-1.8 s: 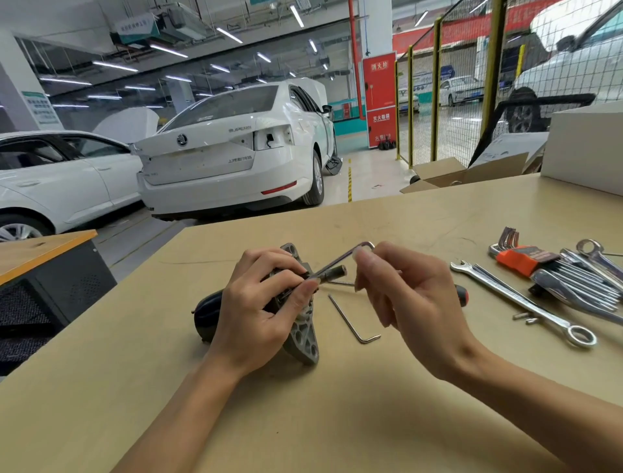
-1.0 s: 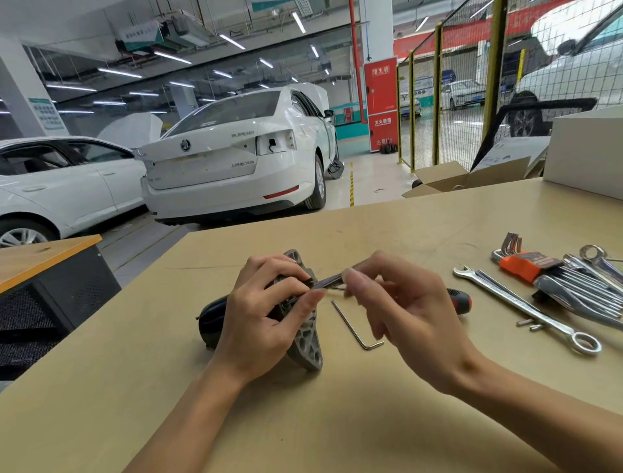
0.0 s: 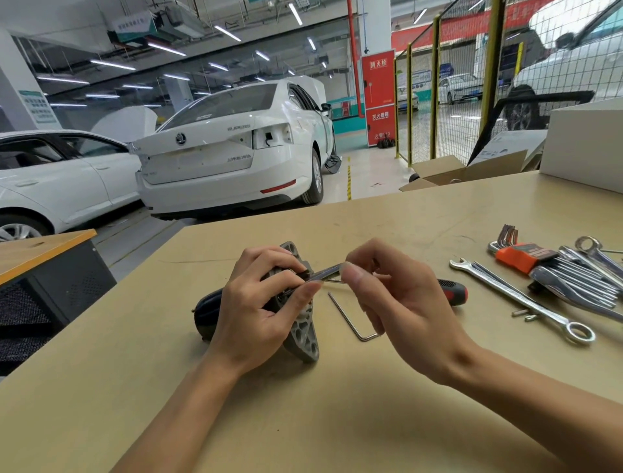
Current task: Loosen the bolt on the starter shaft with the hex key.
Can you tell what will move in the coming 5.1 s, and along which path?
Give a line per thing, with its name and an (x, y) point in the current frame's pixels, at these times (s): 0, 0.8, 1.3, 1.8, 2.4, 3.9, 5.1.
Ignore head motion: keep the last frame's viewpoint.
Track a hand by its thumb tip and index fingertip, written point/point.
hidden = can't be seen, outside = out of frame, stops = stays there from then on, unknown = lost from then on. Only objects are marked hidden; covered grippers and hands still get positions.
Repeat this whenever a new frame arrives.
large silver L-shaped hex key: (333, 271) (337, 272) (343, 261) (338, 267) (334, 266) (340, 273) (343, 270)
right hand: (348, 266)/(346, 284) (347, 259)/(335, 270) (371, 231)/(349, 291) (362, 241)/(345, 263) (358, 237)/(348, 296) (367, 249)/(353, 281) (367, 238)/(357, 296)

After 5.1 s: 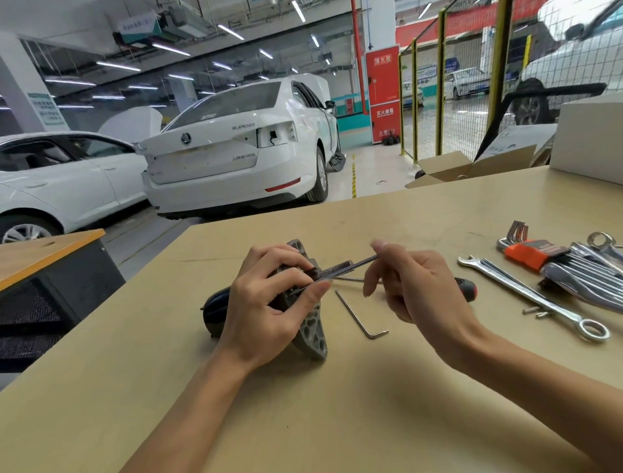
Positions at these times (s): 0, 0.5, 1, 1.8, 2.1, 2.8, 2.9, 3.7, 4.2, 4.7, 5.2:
large silver L-shaped hex key: (350, 267) (341, 269) (352, 258) (345, 263) (351, 258) (346, 262) (347, 254) (342, 269) (348, 257) (348, 278) (348, 250)
right hand: (374, 236)/(365, 294) (358, 252)/(351, 267) (379, 224)/(363, 285) (366, 251)/(360, 277) (381, 228)/(374, 302) (351, 262)/(344, 293) (365, 248)/(355, 304) (358, 255)/(342, 263) (377, 233)/(359, 288) (360, 251)/(342, 269) (367, 242)/(360, 304)

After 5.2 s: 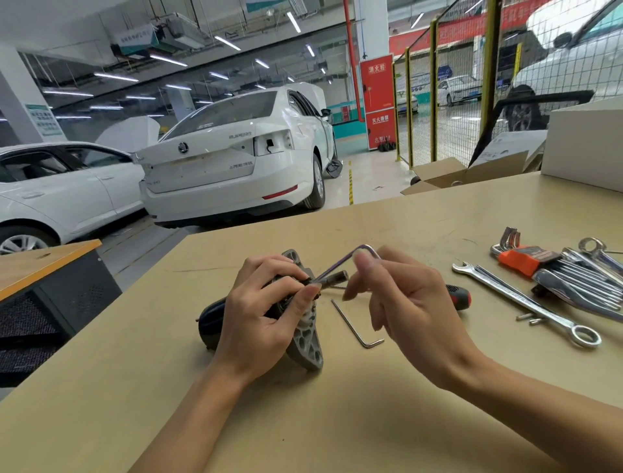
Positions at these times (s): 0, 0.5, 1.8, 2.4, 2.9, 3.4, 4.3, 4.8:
large silver L-shaped hex key: (341, 261) (344, 275) (340, 275) (339, 271) (343, 277) (333, 278) (343, 273) (335, 279)
right hand: (359, 253)/(353, 315) (368, 241)/(345, 271) (359, 248)/(335, 266) (352, 277)/(348, 308) (365, 243)/(350, 280) (342, 268)/(337, 277) (361, 246)/(344, 279) (347, 269)/(335, 270)

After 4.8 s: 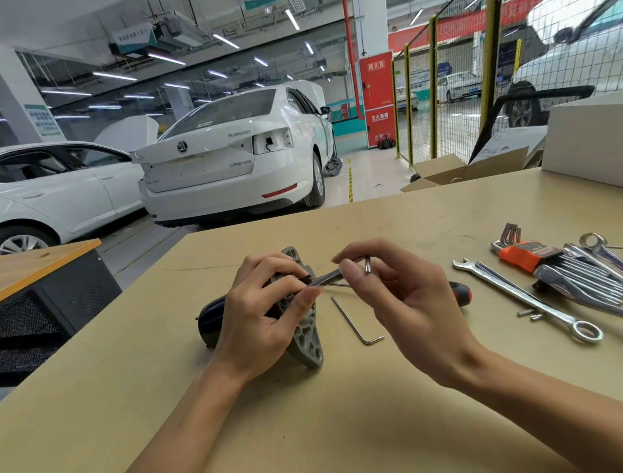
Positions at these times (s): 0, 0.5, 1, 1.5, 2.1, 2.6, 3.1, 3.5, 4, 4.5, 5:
large silver L-shaped hex key: (335, 275) (340, 263) (335, 274) (330, 278) (339, 267) (334, 274) (339, 265) (343, 276) (329, 280) (342, 268) (331, 281)
right hand: (346, 265)/(334, 266) (369, 234)/(349, 282) (348, 258)/(331, 259) (347, 271)/(341, 286) (367, 238)/(344, 290) (351, 259)/(336, 266) (355, 255)/(350, 299) (368, 235)/(349, 278) (341, 269)/(344, 297) (367, 234)/(343, 287) (342, 269)/(335, 278)

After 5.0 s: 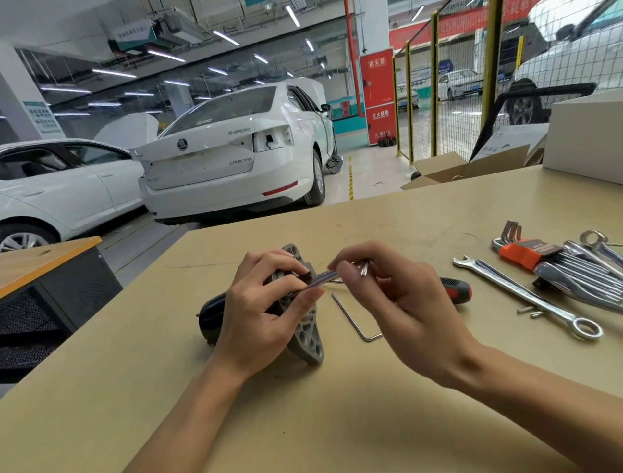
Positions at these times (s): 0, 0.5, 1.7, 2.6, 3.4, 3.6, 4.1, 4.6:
large silver L-shaped hex key: (331, 277) (343, 264) (343, 264) (341, 263) (341, 268) (338, 269) (342, 264) (342, 278)
right hand: (342, 265)/(335, 274) (365, 235)/(348, 288) (366, 232)/(357, 296) (361, 236)/(352, 286) (361, 244)/(344, 252) (353, 252)/(341, 255) (368, 236)/(349, 294) (356, 247)/(338, 277)

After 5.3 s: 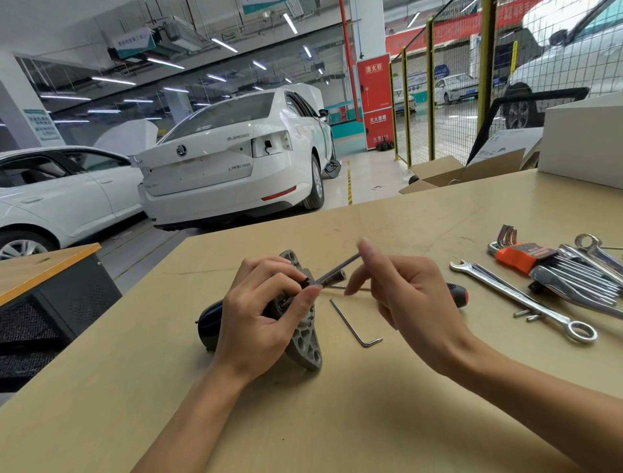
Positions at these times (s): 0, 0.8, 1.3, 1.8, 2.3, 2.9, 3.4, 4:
large silver L-shaped hex key: (340, 266) (328, 280) (329, 277) (329, 269) (336, 269) (340, 275) (332, 275) (333, 271)
right hand: (364, 238)/(346, 295) (336, 266)/(317, 261) (355, 256)/(323, 267) (355, 251)/(338, 276) (363, 237)/(336, 273) (363, 246)/(346, 280) (348, 264)/(329, 261) (352, 253)/(334, 293)

